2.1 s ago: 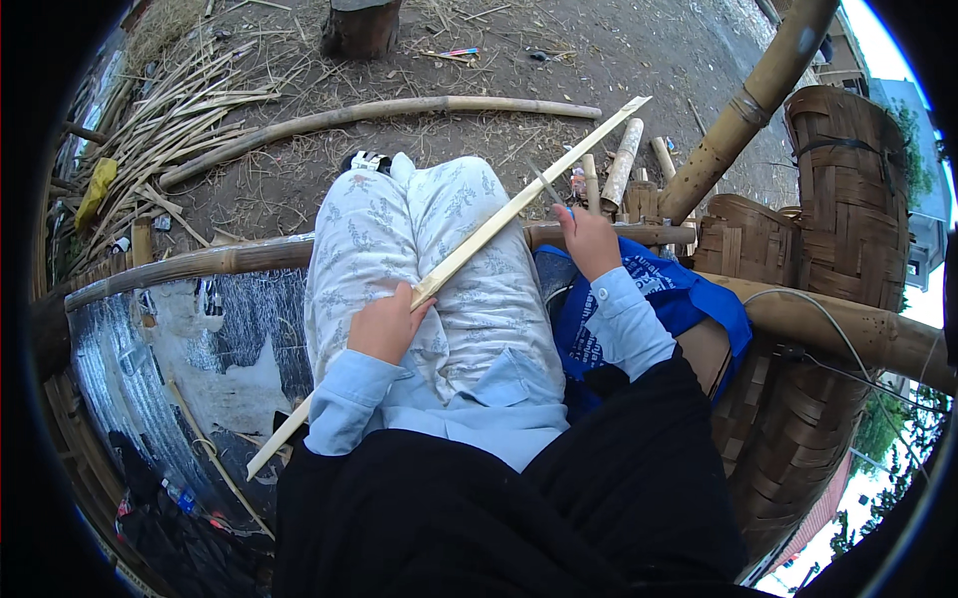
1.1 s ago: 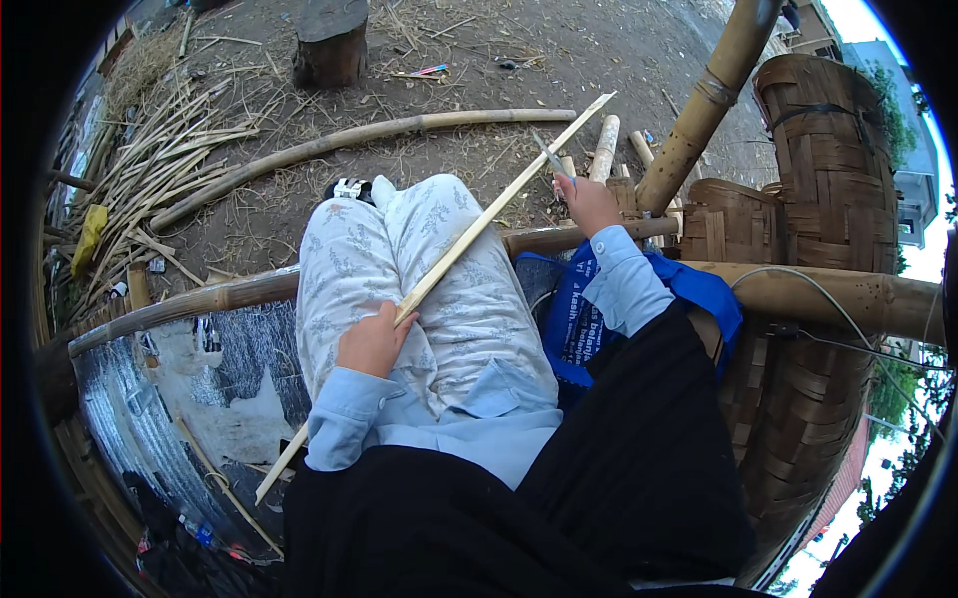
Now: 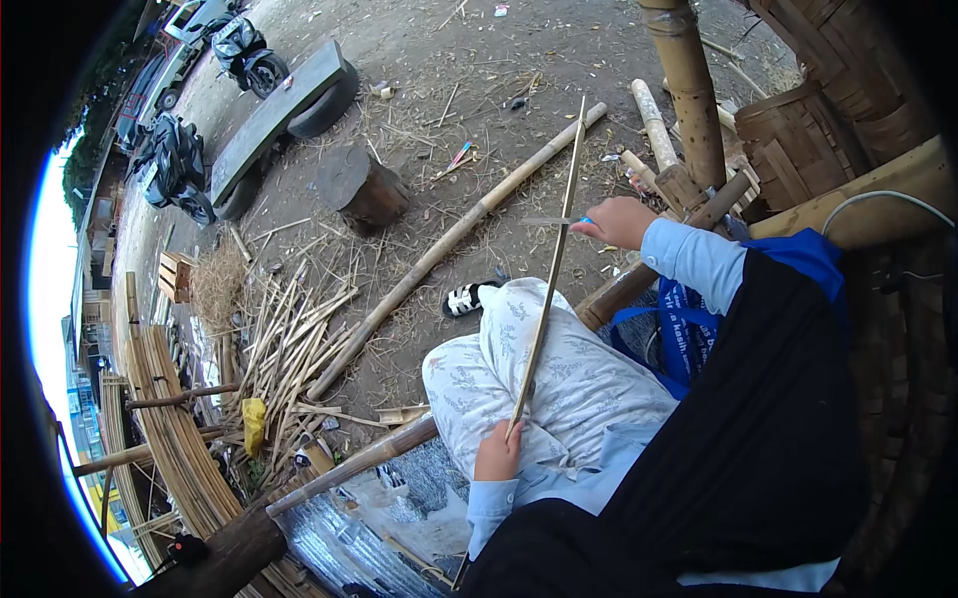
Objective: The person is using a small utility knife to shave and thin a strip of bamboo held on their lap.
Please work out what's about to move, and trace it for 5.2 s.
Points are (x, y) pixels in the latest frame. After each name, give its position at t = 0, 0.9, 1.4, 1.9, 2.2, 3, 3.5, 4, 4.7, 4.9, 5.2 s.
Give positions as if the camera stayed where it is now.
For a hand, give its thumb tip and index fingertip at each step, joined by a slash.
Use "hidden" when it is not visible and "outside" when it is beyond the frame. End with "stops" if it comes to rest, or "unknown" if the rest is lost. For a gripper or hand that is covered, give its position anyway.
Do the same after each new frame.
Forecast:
long split bamboo strip: (528, 381) (533, 378) (537, 382) (539, 366) (547, 362) (455, 416) (528, 416) (549, 405) stops
small knife with blue handle: (569, 221) (564, 201) (609, 198) (586, 219) (585, 242) (629, 241) (562, 353) (596, 323) (604, 327) (618, 305) (597, 330)
left hand: (521, 422)/(514, 431) (529, 414)/(521, 426) (533, 416)/(523, 427) (536, 390)/(540, 396) (544, 382)/(549, 385) (471, 447)/(451, 453) (542, 427)/(513, 431) (560, 420)/(533, 423) stops
right hand: (575, 228)/(603, 227) (566, 210)/(591, 213) (598, 204)/(623, 211) (583, 216)/(588, 224) (579, 243)/(593, 243) (621, 246)/(619, 270) (572, 363)/(600, 360) (600, 336)/(627, 336) (604, 341)/(630, 339) (614, 317)/(639, 321) (603, 342)/(632, 339)

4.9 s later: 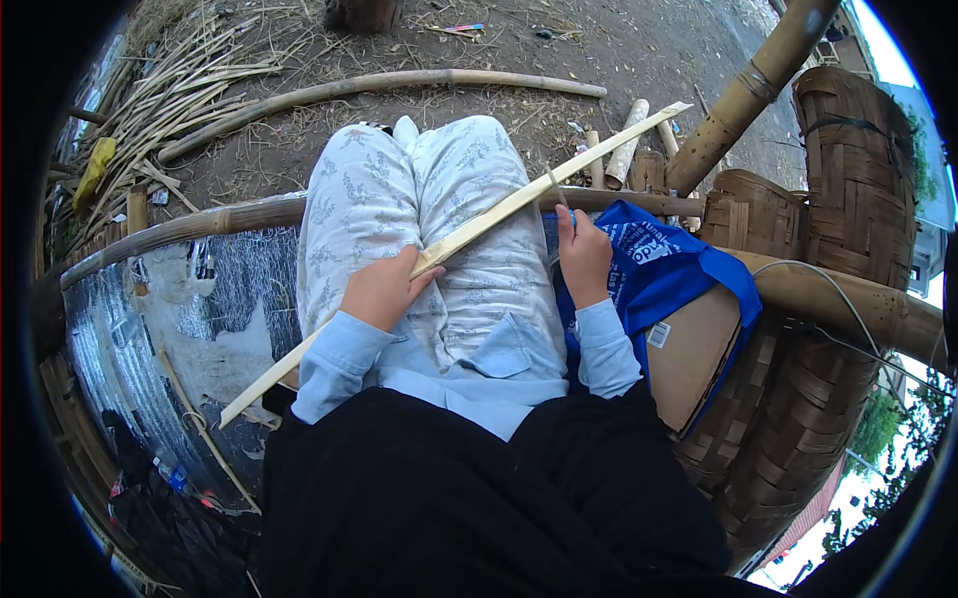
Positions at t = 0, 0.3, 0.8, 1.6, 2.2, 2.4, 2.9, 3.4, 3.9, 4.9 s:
small knife with blue handle: (564, 203) (529, 213) (616, 171) (588, 167) (605, 153) (649, 138) (577, 163) (651, 132) (621, 133) (638, 133)
left hand: (437, 272)/(409, 266) (435, 273)/(404, 267) (437, 276)/(404, 268) (430, 273)/(402, 272) (426, 277)/(398, 275) (428, 277)/(400, 274) (421, 272)/(399, 278) stops
right hand: (558, 210)/(569, 232) (532, 225)/(551, 244) (611, 177)/(614, 204) (598, 169)/(606, 181) (616, 147)/(619, 166) (643, 139)/(646, 159) (589, 158)/(596, 177) (647, 133)/(647, 154) (631, 128)/(635, 154) (636, 128)/(630, 147)

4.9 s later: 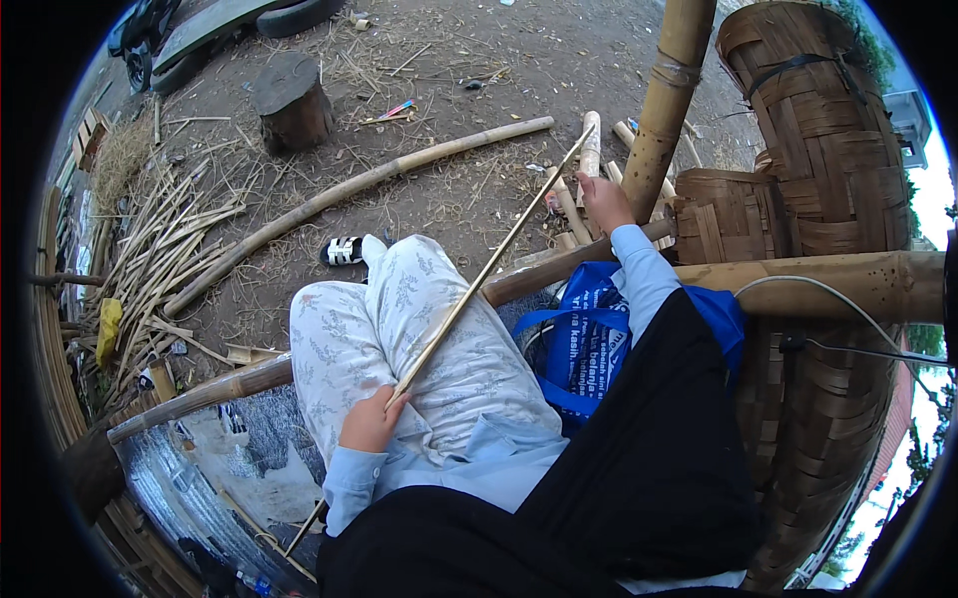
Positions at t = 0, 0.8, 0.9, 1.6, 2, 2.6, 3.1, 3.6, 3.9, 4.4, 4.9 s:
long split bamboo strip: (418, 365) (405, 366) (412, 362) (186, 358) (150, 381) hidden hidden hidden (75, 376) (183, 345) (166, 360)
small knife with blue handle: (578, 173) (519, 180) (579, 140) (456, 214) (446, 175) (306, 201) (153, 259) (424, 332) (508, 212) (388, 254) (311, 309)
left hand: (403, 394)/(390, 402) (397, 394)/(388, 401) (401, 395)/(389, 400) (198, 388)/(169, 395) (153, 415)/(118, 409) unknown
right hand: (573, 172)/(577, 189) (538, 171)/(554, 181) (580, 144)/(589, 164) (440, 239)/(476, 236) (436, 222)/(467, 195) (301, 273)/(324, 234) (155, 326)/(170, 280) (432, 346)/(431, 363) (485, 222)/(473, 239) (382, 269)/(376, 290) (315, 307)/(331, 335)

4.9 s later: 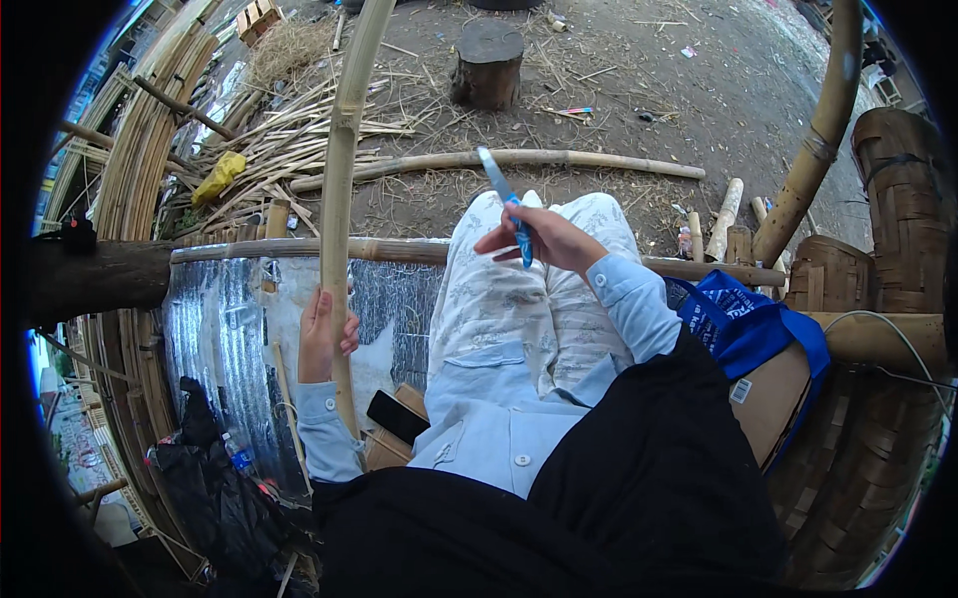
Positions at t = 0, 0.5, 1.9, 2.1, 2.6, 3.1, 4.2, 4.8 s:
long split bamboo strip: (338, 172) (408, 138) (568, 298) (574, 298) (587, 285) (584, 289) (594, 287) (587, 291)
small knife with blue handle: (509, 200) (541, 267) (662, 268) (663, 270) (681, 255) (686, 247) (721, 237) (738, 233)
left hand: (320, 289)/(348, 284) (367, 270)/(386, 269) (494, 329)/(497, 325) (494, 330)/(497, 320) (498, 323)/(498, 322) (491, 325)/(489, 325) stops
right hand: (512, 201)/(515, 229) (549, 247)/(567, 271) (667, 273)/(676, 297) (662, 276)/(669, 297) (675, 260)/(685, 280) (686, 254)/(695, 275) (724, 238)/(724, 262) (738, 234)/(741, 255)

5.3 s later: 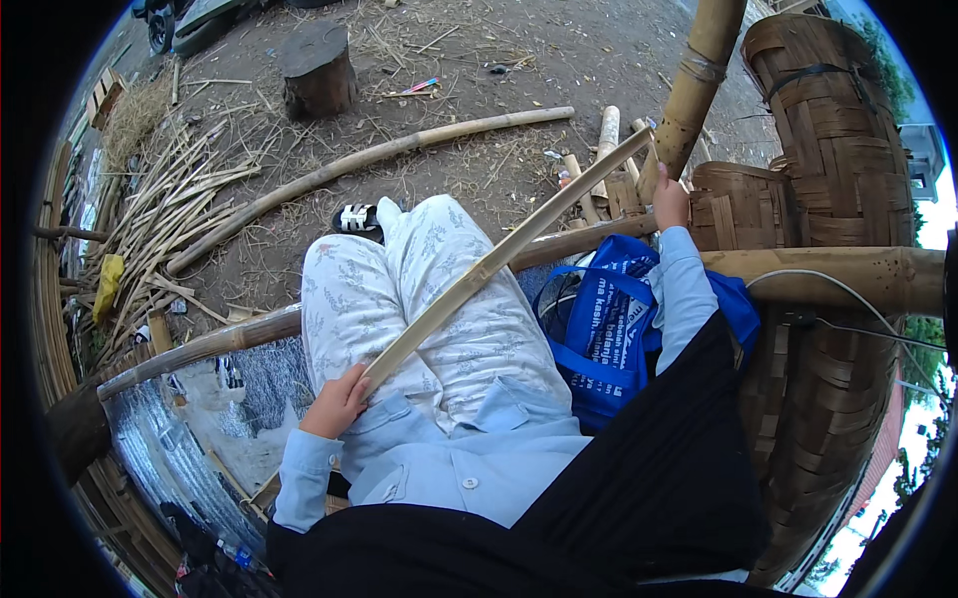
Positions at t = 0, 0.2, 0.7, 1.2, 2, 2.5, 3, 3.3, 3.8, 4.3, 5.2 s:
long split bamboo strip: (454, 298) (448, 296) (436, 286) (437, 292) (440, 281) (440, 286) (391, 334) (386, 337) (423, 319) (423, 327) (425, 331)
small knife with blue handle: (659, 161) (596, 174) (531, 204) (519, 214) (529, 191) (552, 174) (536, 233) (542, 242) (522, 270) (514, 274) (507, 286)
left hand: (365, 381)/(368, 373) (364, 381)/(366, 373) (365, 371)/(370, 365) (371, 373)/(375, 370) (374, 378)/(380, 377) (364, 380)/(367, 378) (320, 416)/(314, 409) (405, 359)/(370, 315) (439, 328)/(435, 297) (442, 334)/(436, 307) (441, 334)/(433, 319)
right hand: (657, 165)/(655, 184) (606, 171)/(612, 180) (534, 211)/(552, 222) (521, 223)/(546, 232) (524, 192)/(551, 207) (561, 181)/(570, 191) (547, 241)/(557, 276) (552, 251)/(554, 287) (524, 272)/(538, 287) (510, 284)/(525, 293) (502, 297)/(527, 315)

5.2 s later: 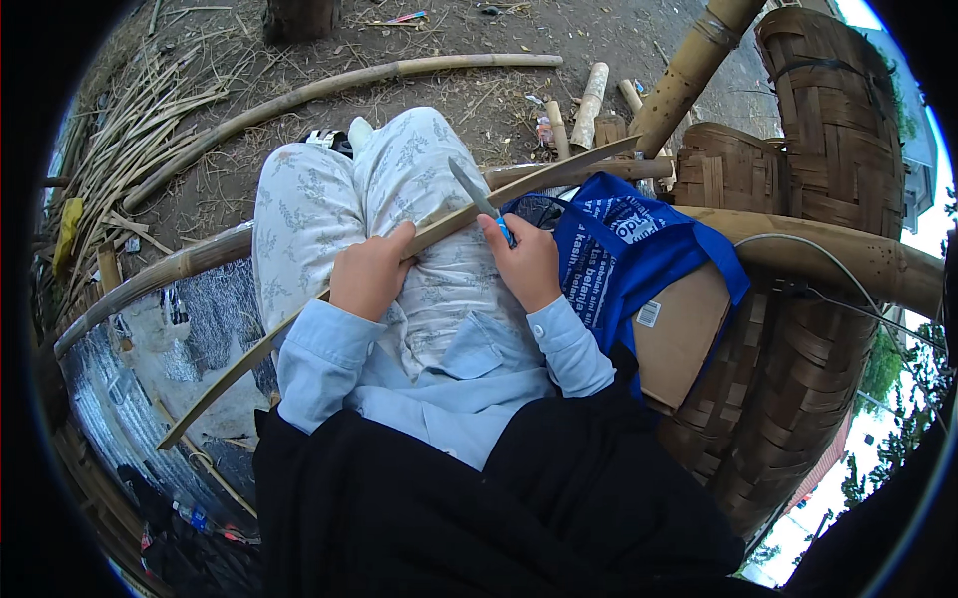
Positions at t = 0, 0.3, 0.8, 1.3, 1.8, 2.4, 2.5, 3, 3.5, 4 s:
small knife with blue handle: (489, 209) (499, 210) (546, 190) (565, 167) (514, 192) (601, 162) (561, 168) (533, 174) (567, 158) (586, 143)
right hand: (484, 220)/(508, 245) (495, 217)/(511, 241) (542, 196)/(552, 221) (557, 172)/(570, 191) (515, 207)/(535, 217) (595, 170)/(602, 192) (564, 178)/(571, 198) (532, 181)/(554, 203) (566, 161)/(581, 185) (581, 151)/(595, 174)

